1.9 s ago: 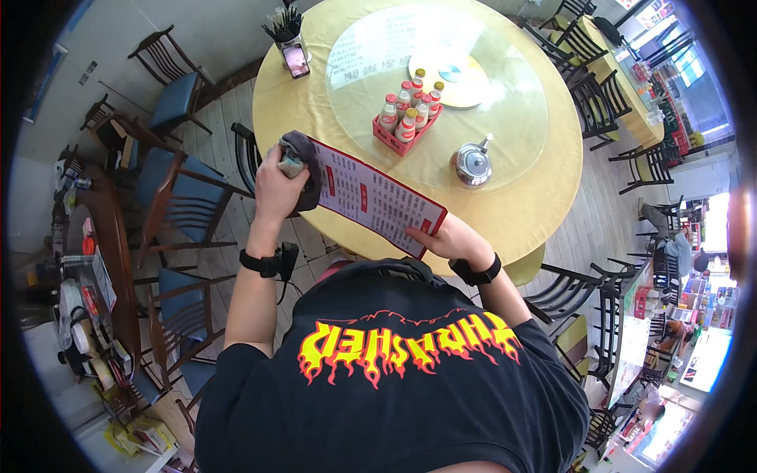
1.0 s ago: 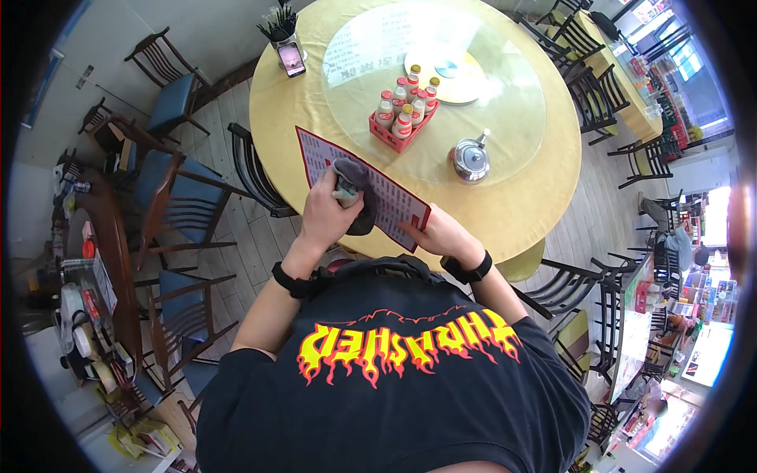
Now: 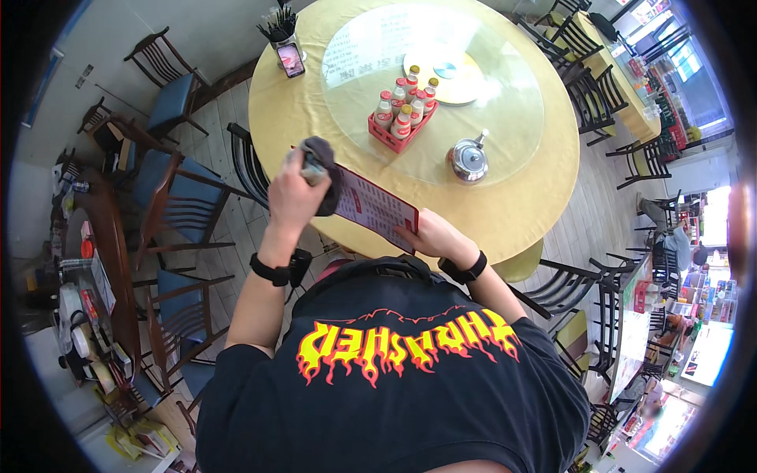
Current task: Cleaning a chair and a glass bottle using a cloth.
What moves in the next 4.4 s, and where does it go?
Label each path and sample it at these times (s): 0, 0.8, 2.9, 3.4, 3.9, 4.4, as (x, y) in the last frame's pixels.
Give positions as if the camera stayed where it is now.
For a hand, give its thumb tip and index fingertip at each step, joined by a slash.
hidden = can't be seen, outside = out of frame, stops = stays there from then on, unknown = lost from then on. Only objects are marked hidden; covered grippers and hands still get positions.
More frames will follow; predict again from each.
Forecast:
red-bordered laminated menu: (362, 203) (377, 193) (385, 223) (382, 223) (394, 217) (405, 190)
dark grey cleaning cloth: (321, 171) (277, 179) (364, 203) (350, 191) (317, 199) (321, 195)
left hand: (325, 171)/(309, 153) (271, 170)/(274, 160) (352, 210)/(360, 193) (351, 205)/(352, 183) (329, 199)/(322, 182) (339, 188)/(333, 176)
right hand: (397, 230)/(398, 228) (422, 228)/(415, 213) (406, 232)/(400, 223) (406, 227)/(395, 217) (436, 224)/(432, 220) (455, 201)/(455, 185)

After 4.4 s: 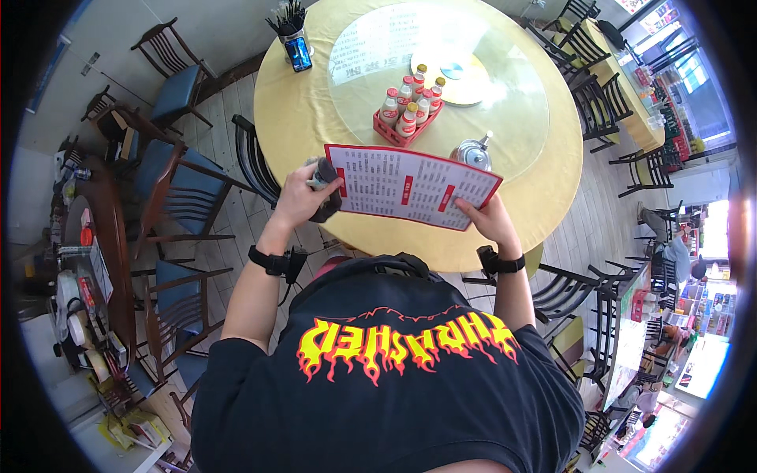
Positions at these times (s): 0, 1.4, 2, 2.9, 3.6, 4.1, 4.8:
red-bordered laminated menu: (408, 187) (424, 176) (514, 243) (483, 201) stops
dark grey cleaning cloth: (324, 189) (312, 231) (287, 271) (323, 237) (326, 225) (313, 216) (361, 254)
black slat-back chair with green seat: hidden hidden (454, 322) (454, 322) (427, 377) (415, 376) (326, 385)
left hand: (342, 182)/(336, 171) (319, 236)/(315, 224) (296, 270)/(287, 264) (329, 244)/(319, 238) (325, 237)/(323, 230) (312, 226)/(313, 217) (359, 268)/(361, 256)
right hand: (458, 200)/(458, 184) (473, 186)/(468, 180) (537, 262)/(540, 255) (459, 303)/(454, 304) (416, 426)/(419, 435) (377, 416)/(371, 416) (264, 416)/(258, 416)

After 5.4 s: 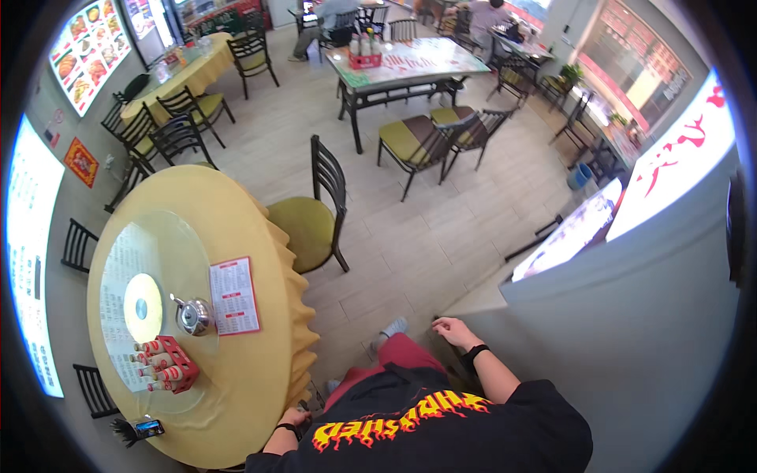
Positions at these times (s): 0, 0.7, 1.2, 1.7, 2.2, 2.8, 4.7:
dark grey cleaning cloth: (304, 416) (346, 281) (390, 196) (414, 171) (373, 198) (356, 137) (551, 115)
left hand: (314, 413)/(306, 414) (353, 277)/(345, 271) (395, 195)/(392, 195) (417, 172)/(412, 171) (374, 190)/(366, 194) (349, 127)/(349, 132) (553, 109)/(553, 115)
right hand: (440, 328)/(437, 326) (457, 307)/(453, 310) (463, 294)/(460, 298) (479, 249)/(477, 256) (529, 198)/(526, 202) (497, 152)/(494, 155) (593, 169)/(590, 170)

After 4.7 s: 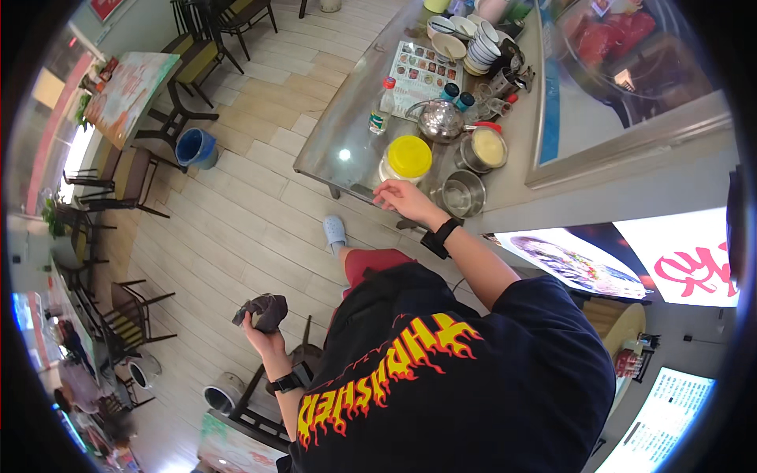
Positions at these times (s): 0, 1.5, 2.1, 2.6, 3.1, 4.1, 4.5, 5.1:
dark grey cleaning cloth: (264, 311) (180, 224) (175, 199) (179, 100) (201, 64) (253, 10) outside outside
left hand: (246, 313)/(251, 303) (178, 215)/(177, 219) (174, 191)/(173, 200) (179, 94)/(175, 98) (203, 59)/(201, 62) (256, 9)/(255, 11) outside outside
right hand: (382, 191)/(377, 195) (237, 115)/(246, 118) (278, 131)/(278, 133) (278, 74)/(282, 76) (272, 70)/(274, 72) outside unknown

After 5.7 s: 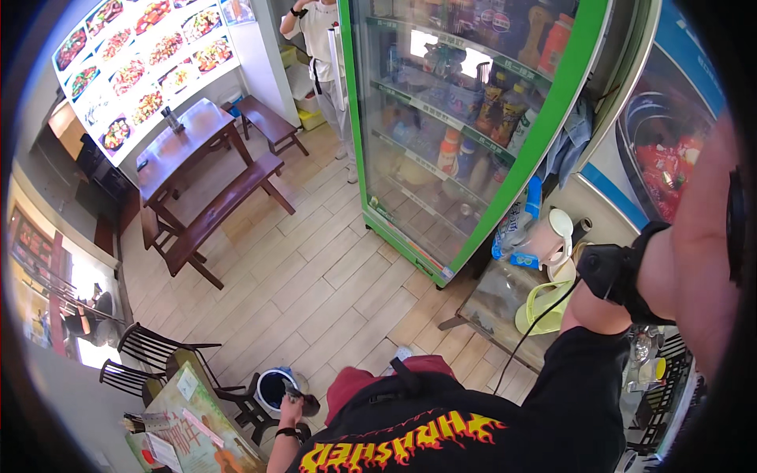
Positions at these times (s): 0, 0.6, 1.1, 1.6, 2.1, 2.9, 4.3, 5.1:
dark grey cleaning cloth: (304, 401) (286, 342) (392, 339) (432, 383) (516, 403) (611, 394) (615, 377) (630, 411)
left hand: (304, 399)/(297, 397) (291, 340)/(287, 337) (396, 339)/(395, 327) (436, 386)/(435, 372) (522, 406)/(515, 401) (621, 385)/(617, 374) (612, 390)/(617, 377) (624, 417)/(631, 408)
right hand: (639, 229)/(683, 140) (568, 354)/(578, 331) outside outside outside unknown

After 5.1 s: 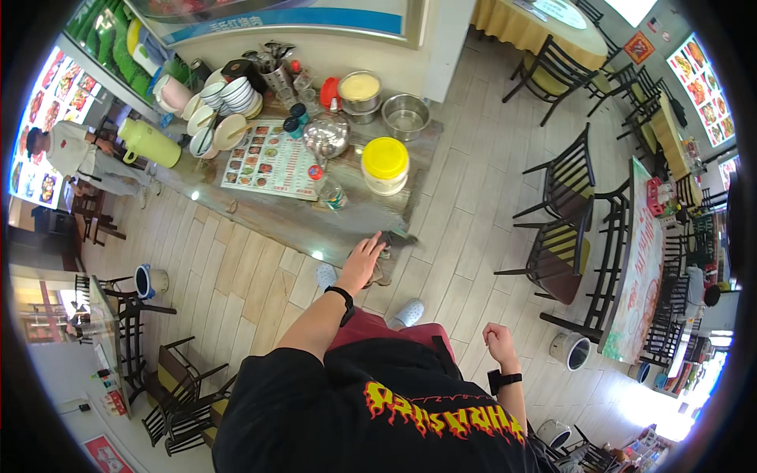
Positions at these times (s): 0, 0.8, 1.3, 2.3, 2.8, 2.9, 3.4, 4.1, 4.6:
dark grey cleaning cloth: (388, 251) (215, 193) (191, 167) (322, 224) (245, 170) (252, 160) (294, 203) (349, 256) (383, 319)
clear glass bottle with red cap and green label: (329, 190) (329, 190) (329, 190) (372, 231) (384, 238) (383, 244) (363, 252) (410, 331) (454, 356)
left hand: (373, 261)/(383, 244) (216, 195)/(215, 181) (193, 183)/(189, 170) (308, 243)/(317, 223) (242, 189)/(242, 172) (250, 177)/(250, 161) (287, 217)/(296, 203) (329, 259)/(349, 247) (396, 282)/(384, 276)
right hand: (490, 335)/(485, 340) (351, 256)/(347, 258) (342, 238)/(350, 222) (374, 237)/(377, 219) (402, 257)/(414, 242) (404, 273)/(416, 260) (352, 284)/(361, 295) (391, 376)/(396, 381) (427, 399)/(430, 402)

